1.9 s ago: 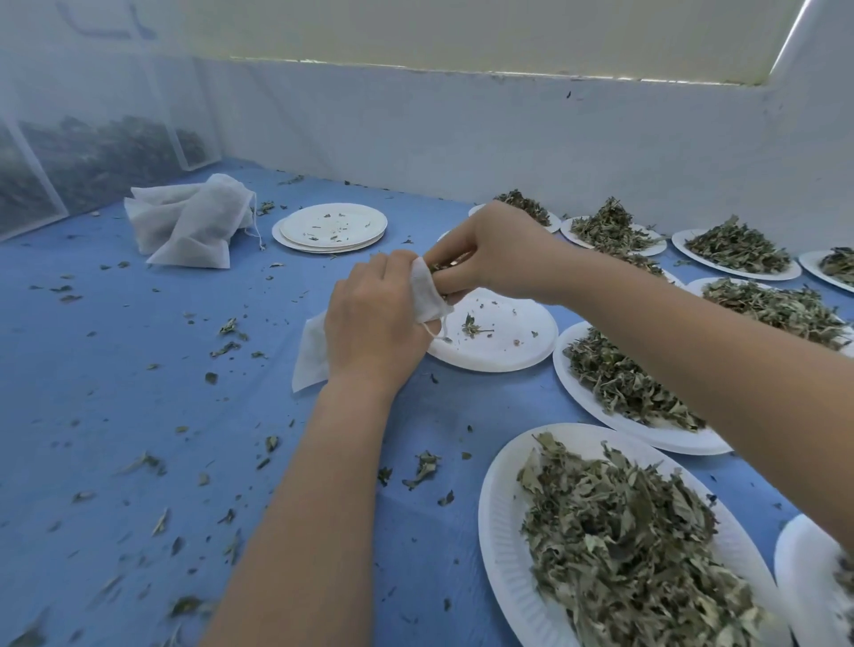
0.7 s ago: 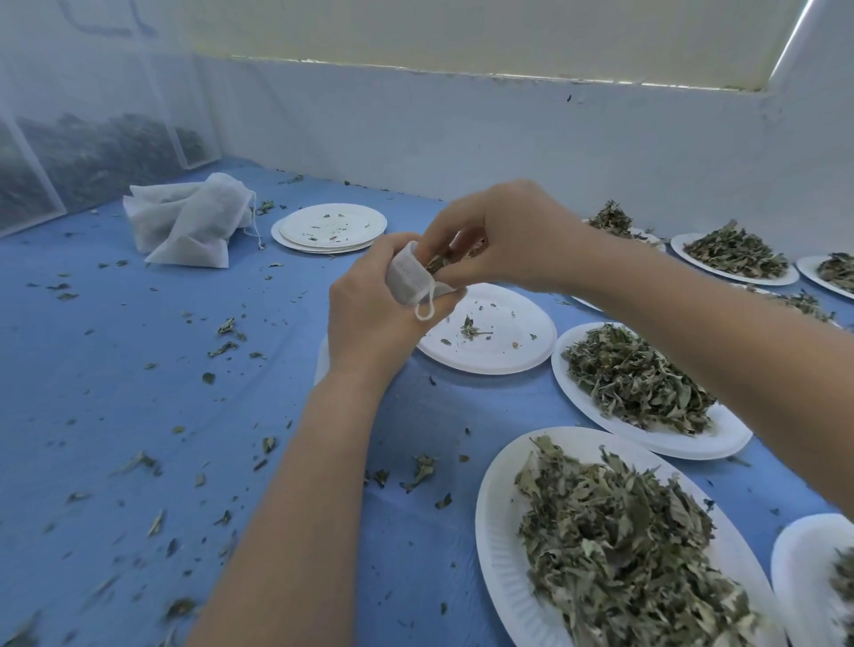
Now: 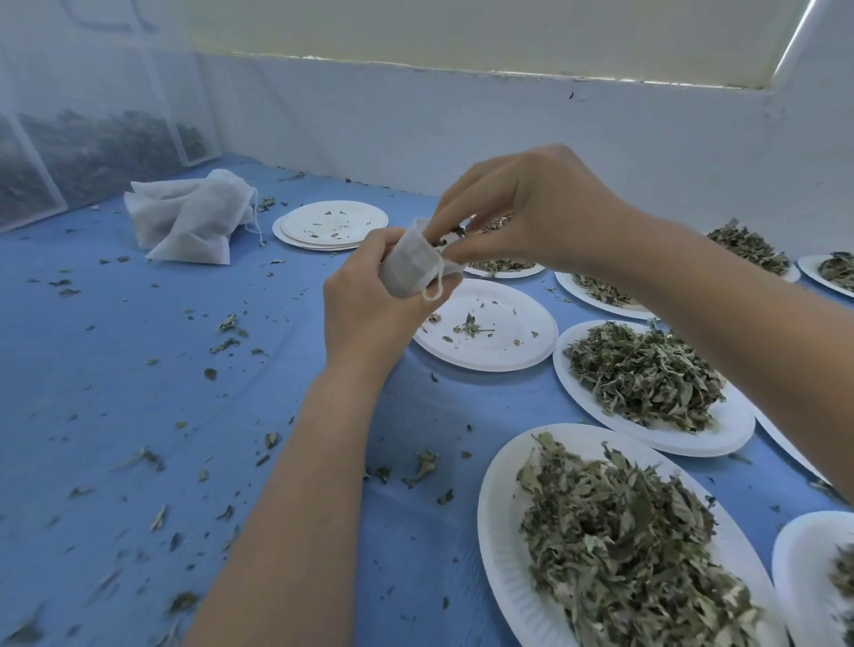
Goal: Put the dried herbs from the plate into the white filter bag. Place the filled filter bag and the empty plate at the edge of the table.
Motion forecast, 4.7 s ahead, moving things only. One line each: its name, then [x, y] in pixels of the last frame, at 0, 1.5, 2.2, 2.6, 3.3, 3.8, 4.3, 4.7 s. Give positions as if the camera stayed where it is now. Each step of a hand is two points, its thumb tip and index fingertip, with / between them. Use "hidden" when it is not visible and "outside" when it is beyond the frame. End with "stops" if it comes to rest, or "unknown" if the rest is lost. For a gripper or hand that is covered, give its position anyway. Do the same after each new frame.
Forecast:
white drawstring filter bag: [407, 267] [388, 269] [221, 204] [264, 204] [249, 218] stops
white paper plate with crumbs: [483, 326] [461, 320] [333, 238] [330, 222] [291, 193] [320, 240] stops
left hand: [466, 268]/[427, 241] [386, 305]/[356, 286] [239, 236]/[186, 229] [257, 229]/[231, 219] [268, 238]/[257, 220] [589, 569]/[581, 473] outside unknown
right hand: [434, 257]/[415, 231] [449, 383]/[499, 273] [310, 302]/[398, 205] [288, 257]/[377, 210] [273, 232]/[285, 179] [638, 626]/[549, 501] unknown

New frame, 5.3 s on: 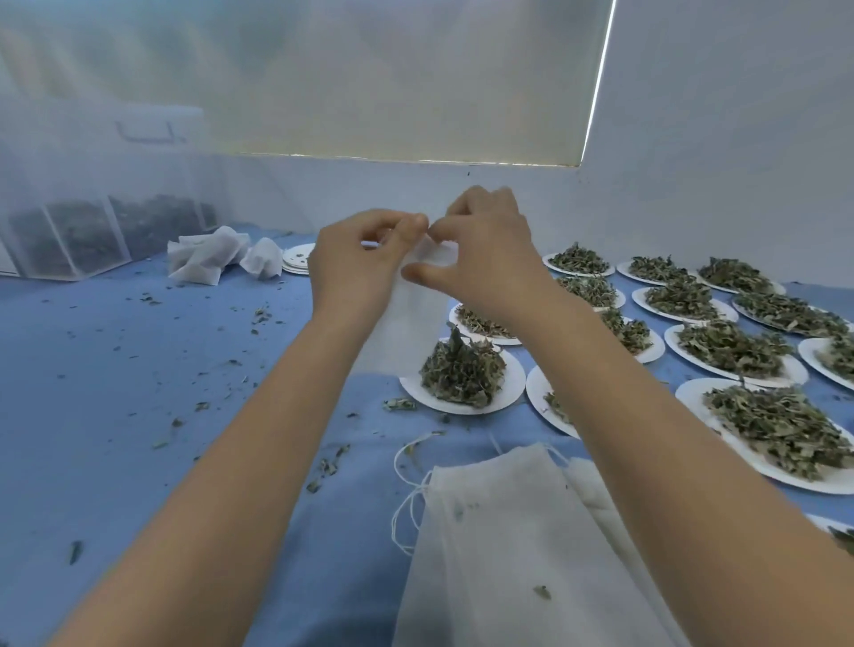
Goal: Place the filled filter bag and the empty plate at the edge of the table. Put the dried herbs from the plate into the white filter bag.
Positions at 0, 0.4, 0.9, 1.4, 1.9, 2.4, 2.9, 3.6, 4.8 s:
white drawstring filter bag: [404, 310] [408, 274] [432, 281] [432, 300] [398, 343] [412, 356] [412, 346] [406, 332] [411, 335]
left hand: [424, 209]/[427, 218] [410, 200]/[412, 197] [437, 220]/[448, 220] [461, 345]/[443, 254] [411, 351]/[407, 306] [425, 375]/[419, 337] [428, 362]/[421, 319] [427, 347]/[412, 305] [407, 360]/[410, 311]
right hand: [400, 265]/[420, 247] [420, 228]/[420, 235] [424, 250]/[457, 280] [440, 247]/[405, 255] [447, 322]/[456, 320] [442, 350]/[443, 341] [440, 308]/[442, 304] [422, 321]/[423, 317] [423, 321]/[411, 307]

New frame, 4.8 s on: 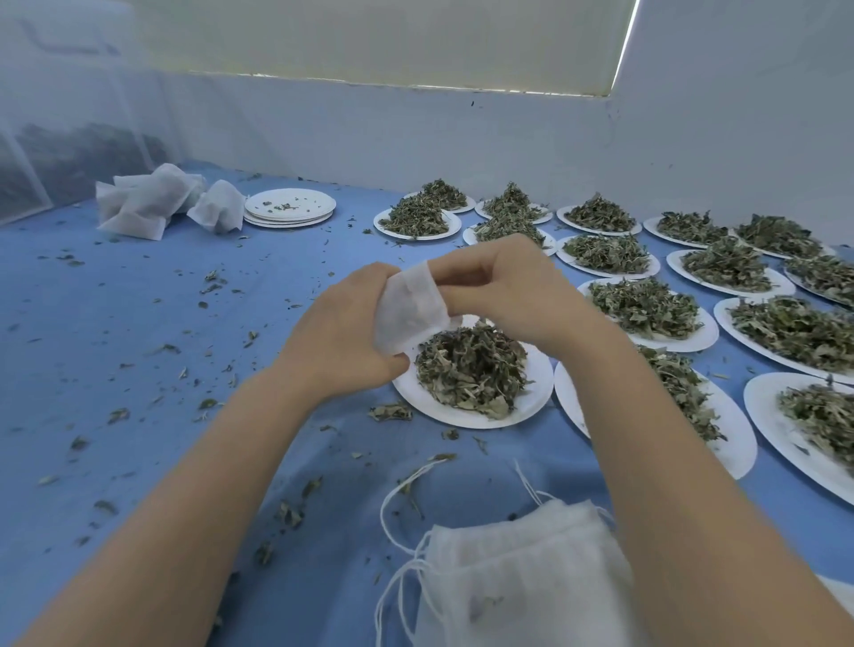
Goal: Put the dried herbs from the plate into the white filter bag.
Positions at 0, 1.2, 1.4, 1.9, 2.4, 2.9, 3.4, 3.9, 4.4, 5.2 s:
white drawstring filter bag: [404, 311] [396, 320] [404, 324] [399, 310] [396, 303] [401, 316] [413, 316] [419, 316] [394, 314] [381, 320]
left hand: [401, 350]/[403, 283] [394, 359]/[389, 295] [400, 357]/[394, 293] [403, 341]/[389, 279] [408, 331]/[386, 275] [414, 344]/[395, 284] [419, 342]/[413, 285] [436, 355]/[420, 284] [385, 342]/[385, 286] [369, 349]/[370, 294]
right hand: [424, 302]/[407, 282] [451, 301]/[440, 285] [427, 305]/[435, 275] [448, 283]/[447, 246] [449, 273]/[445, 275] [429, 306]/[400, 305] [430, 321]/[401, 317] [439, 315]/[411, 310] [445, 308]/[436, 293] [445, 330]/[440, 306]

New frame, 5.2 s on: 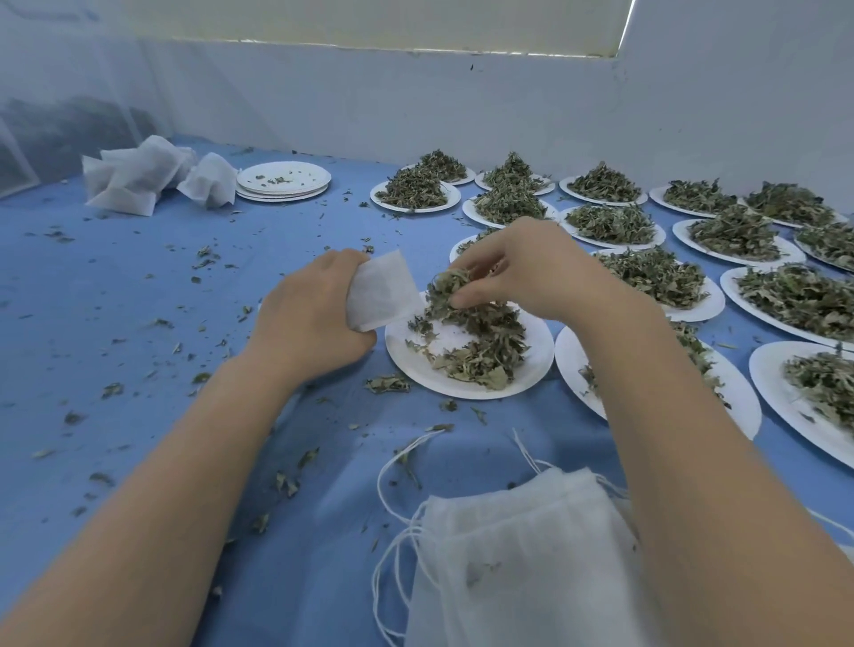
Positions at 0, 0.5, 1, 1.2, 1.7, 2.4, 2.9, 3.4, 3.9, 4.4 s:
white drawstring filter bag: [378, 292] [400, 291] [393, 295] [395, 285] [394, 277] [400, 295] [378, 295] [373, 276] [369, 275] [373, 284]
pile of dried herbs: [471, 331] [478, 348] [471, 351] [471, 351] [471, 351] [471, 351] [471, 351] [471, 351] [467, 357] [468, 359]
left hand: [365, 322]/[366, 265] [397, 327]/[388, 259] [406, 321]/[391, 256] [406, 312]/[393, 256] [405, 297]/[389, 248] [407, 294]/[388, 260] [411, 311]/[395, 285] [371, 305]/[366, 252] [365, 304]/[358, 257] [368, 311]/[363, 264]
right hand: [443, 300]/[438, 276] [420, 290]/[410, 289] [400, 292]/[383, 284] [411, 297]/[391, 273] [407, 270]/[418, 259] [416, 276]/[393, 287] [397, 306]/[384, 316] [451, 260]/[410, 272] [438, 307]/[407, 310] [421, 349]/[409, 342]

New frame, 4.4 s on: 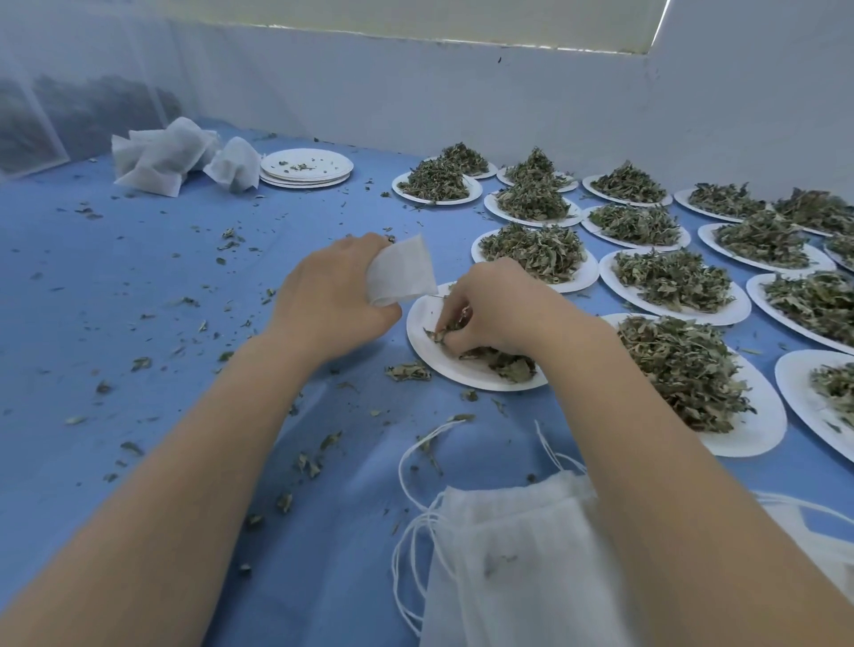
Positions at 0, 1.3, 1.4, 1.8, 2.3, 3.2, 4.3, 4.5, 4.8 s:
white drawstring filter bag: [398, 272] [420, 280] [421, 277] [428, 280] [425, 282] [422, 285] [428, 294] [431, 284] [423, 277]
pile of dried herbs: [491, 351] [514, 340] [514, 340] [514, 340] [514, 340] [514, 340] [509, 306] [511, 308] [509, 318]
left hand: [392, 299]/[389, 252] [459, 306]/[441, 261] [463, 305]/[443, 263] [473, 303]/[446, 271] [472, 310]/[444, 270] [422, 322]/[421, 260] [420, 332]/[429, 266] [432, 320]/[434, 256] [442, 307]/[427, 256]
right hand: [443, 339]/[430, 332] [436, 282]/[409, 269] [440, 284]/[411, 266] [439, 272]/[426, 277] [449, 298]/[424, 277] [496, 324]/[491, 304] [466, 284]/[455, 272] [452, 273]/[433, 262] [473, 284]/[419, 273]

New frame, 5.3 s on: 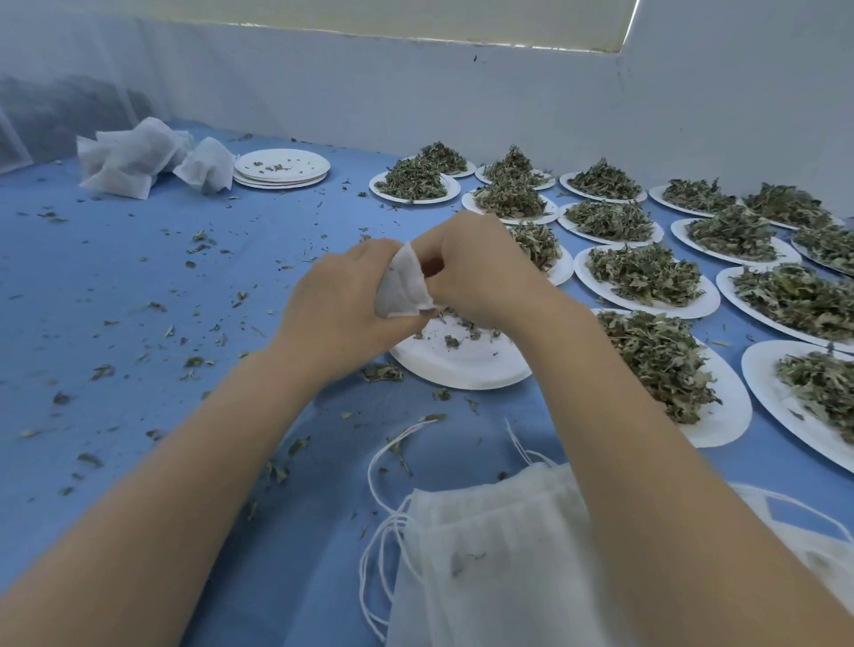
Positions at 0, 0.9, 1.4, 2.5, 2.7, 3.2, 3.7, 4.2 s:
white drawstring filter bag: [399, 284] [396, 286] [384, 282] [399, 289] [396, 286] [390, 277] [379, 265] [376, 273]
pile of dried herbs: [472, 324] [472, 324] [466, 318] [452, 274] [446, 309] [437, 308] stops
left hand: [435, 304]/[403, 276] [385, 324]/[395, 264] [367, 319]/[378, 260] [380, 316]/[391, 256] [381, 315]/[389, 252] [389, 311]/[394, 247] [392, 299]/[380, 234] [389, 299]/[370, 244]
right hand: [420, 286]/[405, 298] [456, 250]/[420, 245] [455, 297]/[482, 289] [452, 268]/[429, 268] [425, 286]/[404, 275] [427, 268]/[397, 275] [397, 260]/[378, 246] [441, 249]/[411, 235]

